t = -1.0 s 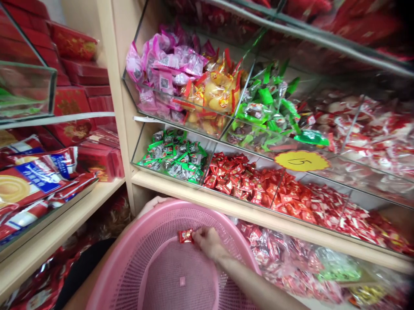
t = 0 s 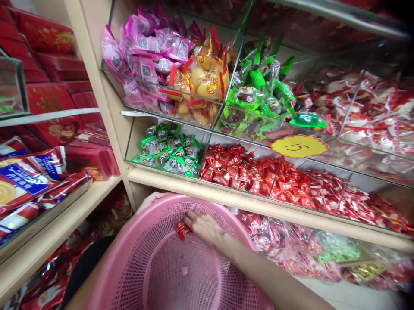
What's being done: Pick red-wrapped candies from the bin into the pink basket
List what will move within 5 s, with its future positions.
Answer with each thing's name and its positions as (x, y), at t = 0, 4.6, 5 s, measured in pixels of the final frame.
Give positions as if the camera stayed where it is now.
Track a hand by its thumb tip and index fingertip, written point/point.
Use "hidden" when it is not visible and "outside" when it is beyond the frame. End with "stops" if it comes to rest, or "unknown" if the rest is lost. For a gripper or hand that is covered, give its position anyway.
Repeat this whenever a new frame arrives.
pink plastic basket: (180, 265) hidden (182, 275)
red-wrapped candy: hidden (212, 216) (177, 212)
right hand: (190, 223)/(186, 225) (223, 224)/(219, 229) (184, 211)/(188, 221)

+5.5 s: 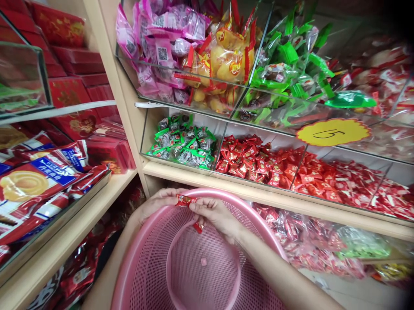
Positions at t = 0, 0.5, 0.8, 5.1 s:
red-wrapped candy: (186, 201) (186, 200) (186, 201) (270, 196)
left hand: (179, 201)/(182, 197) (179, 199)/(182, 196) (179, 199)/(181, 196) (165, 182)/(175, 184)
right hand: (192, 207)/(195, 214) (198, 198)/(195, 213) (198, 205)/(197, 211) unknown

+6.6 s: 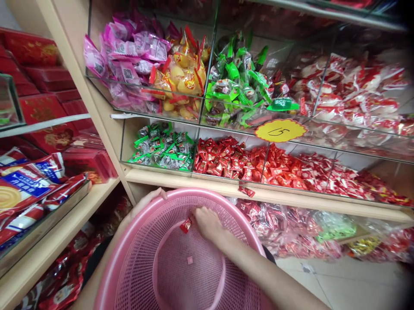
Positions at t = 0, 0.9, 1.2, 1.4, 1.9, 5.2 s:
pink plastic basket: (186, 258) (183, 257) (183, 258) (183, 258) (183, 250) hidden
red-wrapped candy: (186, 225) (172, 213) (178, 221) (183, 229) stops
right hand: (195, 216)/(192, 217) (183, 206)/(186, 212) (184, 214)/(191, 219) (188, 221)/(191, 227) (198, 221)/(200, 234) (224, 169)/(221, 147)

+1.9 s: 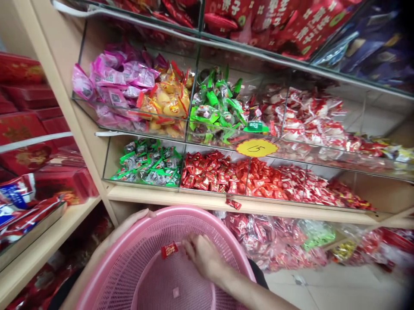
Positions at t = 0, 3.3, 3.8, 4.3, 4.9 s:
pink plastic basket: (169, 276) hidden hidden (170, 262) (166, 286)
red-wrapped candy: hidden hidden (208, 177) (197, 188) (177, 265)
right hand: (186, 241)/(188, 255) (211, 184)/(207, 163) (214, 171)/(220, 157) (207, 179)/(213, 168) (182, 255)/(184, 247)

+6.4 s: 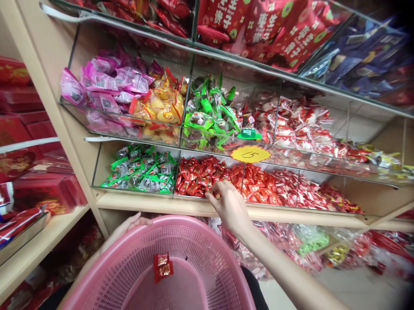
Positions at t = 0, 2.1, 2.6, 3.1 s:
pink plastic basket: (163, 281) hidden (157, 302) (159, 300)
right hand: (210, 194)/(210, 194) (150, 230)/(155, 237) (153, 232)/(155, 244) (153, 237)/(151, 236)

